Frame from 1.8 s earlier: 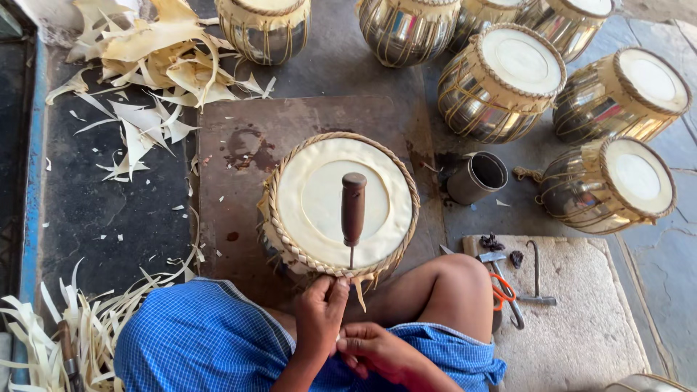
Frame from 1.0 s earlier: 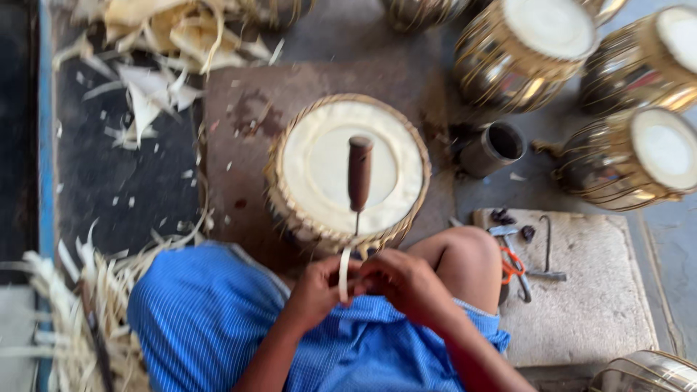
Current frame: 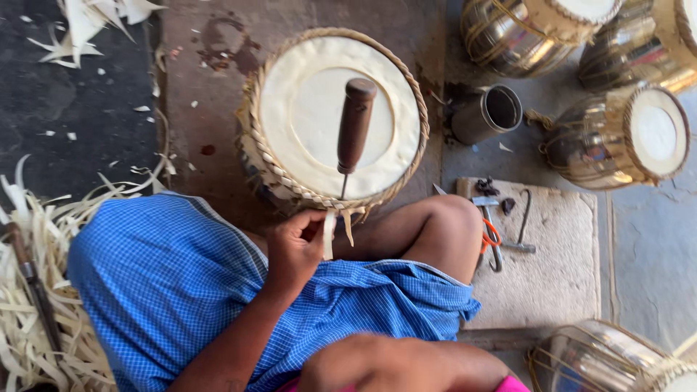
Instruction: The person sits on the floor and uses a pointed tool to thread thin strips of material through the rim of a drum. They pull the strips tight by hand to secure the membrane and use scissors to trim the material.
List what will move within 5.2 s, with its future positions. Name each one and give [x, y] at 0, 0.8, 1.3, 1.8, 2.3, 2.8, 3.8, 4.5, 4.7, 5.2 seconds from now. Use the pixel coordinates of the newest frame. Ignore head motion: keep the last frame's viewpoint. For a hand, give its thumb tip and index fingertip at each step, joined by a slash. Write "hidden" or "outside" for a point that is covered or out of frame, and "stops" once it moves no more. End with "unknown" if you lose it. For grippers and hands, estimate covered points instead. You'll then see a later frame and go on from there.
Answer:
wooden-handled awl: [354, 133] [354, 133] [365, 134] [359, 127] [409, 297] [372, 301] [372, 301] [372, 301] [372, 301] [384, 298]
thin pale hide strip: [329, 234] [326, 229] [334, 229] [336, 228] [352, 214] [352, 214] [377, 180] [364, 164] stops
left hand: [332, 221]/[332, 216] [338, 217]/[338, 208] [330, 219]/[320, 215] [338, 207]/[343, 186] [350, 209]/[354, 196] [345, 212]/[350, 193] [330, 207]/[326, 195] [331, 202]/[326, 191] [337, 205]/[330, 197] [361, 191]/[350, 186]
right hand: outside [352, 133]/[380, 82] [359, 110]/[359, 80] [350, 122]/[364, 87] [411, 304]/[382, 278] [399, 169]/[400, 168] [358, 207]/[372, 204] [672, 63]/[680, 47] [485, 203]/[471, 196] [387, 299]/[381, 273]

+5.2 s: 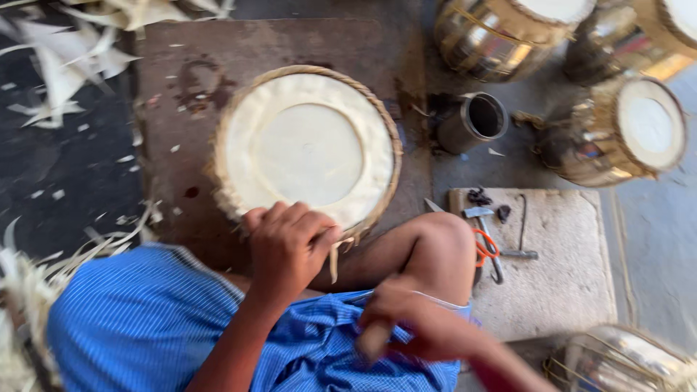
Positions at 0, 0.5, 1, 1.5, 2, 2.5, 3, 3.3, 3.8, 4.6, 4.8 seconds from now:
wooden-handled awl: [376, 338] [504, 106] [572, 114] [386, 165] [304, 149] [331, 195] [332, 168] stops
thin pale hide strip: hidden hidden hidden hidden hidden hidden hidden outside outside [277, 358] [488, 256]
left hand: [340, 230]/[327, 225] [331, 225]/[323, 226] [328, 220]/[321, 219] [326, 222]/[323, 216] [316, 205]/[311, 206] [311, 210]/[301, 217] [45, 232]/[43, 236] outside outside outside/[220, 381] [292, 340]/[285, 320]
right hand: [380, 337]/[370, 311] [489, 92]/[515, 73] [580, 75]/[594, 58] [447, 117]/[409, 119] [306, 95]/[295, 127] [344, 149]/[346, 178] [432, 199]/[430, 205] [399, 216]/[405, 217] [393, 214]/[398, 212] [292, 310]/[273, 305] [471, 234]/[460, 226]

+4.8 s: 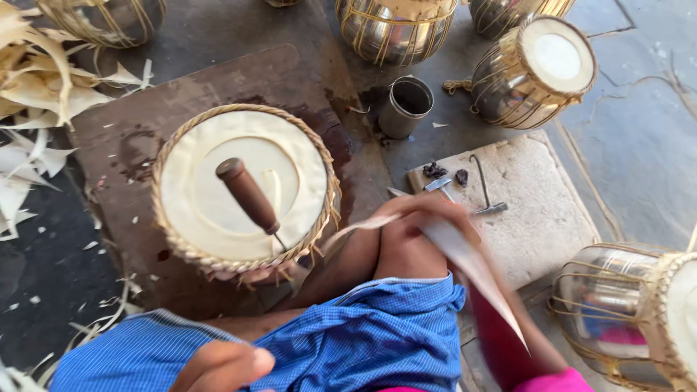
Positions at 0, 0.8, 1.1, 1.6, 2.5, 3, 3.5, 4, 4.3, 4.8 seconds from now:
thin pale hide strip: [436, 231] [415, 96] [458, 150] [319, 307] [334, 307] outside [288, 375] [303, 370] [297, 381] [299, 364]
left hand: [270, 374]/[259, 356] [336, 285]/[332, 281] [354, 298]/[349, 281] [307, 220]/[324, 215] unknown
right hand: [414, 215]/[403, 212] [393, 85]/[393, 89] [442, 116]/[442, 98] [366, 285]/[357, 280] [349, 281]/[348, 278] [338, 284]/[360, 287] [294, 254]/[287, 257] [289, 261]/[285, 260] [282, 267]/[281, 262] [280, 204]/[284, 180]

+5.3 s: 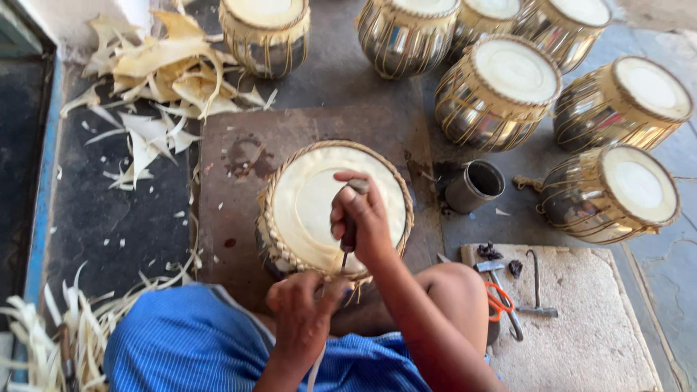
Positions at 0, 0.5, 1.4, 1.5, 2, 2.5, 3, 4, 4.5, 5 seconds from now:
wooden-handled awl: [351, 226] [415, 151] outside outside outside outside outside [440, 349] [439, 263] [439, 309]
thin pale hide strip: [315, 368] [311, 348] [382, 262] [397, 240] [431, 220] [433, 234] [385, 208] [371, 195] stops
left hand: [335, 295]/[338, 280] [341, 281]/[355, 275] [333, 331]/[339, 334] [335, 327]/[342, 328] [345, 308]/[351, 310] [350, 291]/[357, 296] [351, 291]/[360, 292] [353, 292]/[362, 277] stops
right hand: [350, 193]/[343, 179] [428, 115]/[420, 114] [375, 248]/[376, 246] [411, 236]/[398, 237] [399, 250]/[391, 251] [382, 258]/[378, 262] [367, 240]/[378, 236] [430, 359]/[402, 320] [472, 265]/[487, 249] [455, 346]/[434, 314]

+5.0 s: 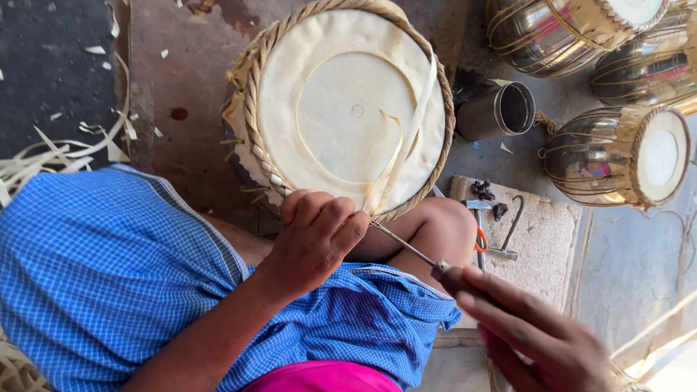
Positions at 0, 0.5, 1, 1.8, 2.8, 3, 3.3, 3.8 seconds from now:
wooden-handled awl: [463, 283] [416, 290] [373, 259] [360, 281] [375, 306] [361, 284] [359, 283] [385, 269]
thin pale hide strip: [419, 114] [419, 114] [419, 114] [435, 123] [416, 121] stops
left hand: [347, 225]/[366, 216] [360, 229]/[367, 221] [361, 223]/[365, 217] [378, 177]/[375, 171] [372, 216]/[353, 219] [366, 202]/[347, 204] [366, 201]/[349, 204] [373, 213]/[357, 208]
right hand: [473, 331]/[462, 295] [409, 312]/[415, 271] [378, 279]/[377, 236] [379, 277]/[379, 246] [377, 277]/[394, 235] [353, 278]/[351, 238] [355, 274]/[344, 241] [380, 281]/[369, 257]

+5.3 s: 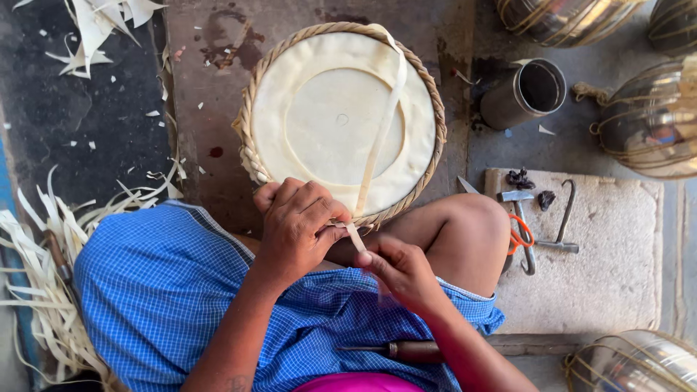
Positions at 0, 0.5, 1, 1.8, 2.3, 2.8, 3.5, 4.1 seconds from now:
wooden-handled awl: [405, 351] [397, 348] [483, 239] [256, 87] [412, 250] [392, 274] [372, 344] [372, 344]
thin pale hide strip: [387, 125] [382, 123] [382, 123] [382, 123] [382, 123] [382, 123] [395, 110] [441, 218]
left hand: [351, 230]/[344, 220] [351, 230]/[342, 222] [353, 230]/[348, 220] [357, 231]/[348, 222] [354, 231]/[347, 222] [354, 230]/[351, 221] [406, 205]/[392, 207] [408, 264]/[396, 256]
right hand: [379, 251]/[379, 256] [418, 371]/[409, 330] [572, 215]/[553, 156] [441, 72]/[414, 106] [491, 315]/[460, 262] [441, 312]/[438, 273] [443, 243]/[409, 247] [457, 293]/[440, 285]

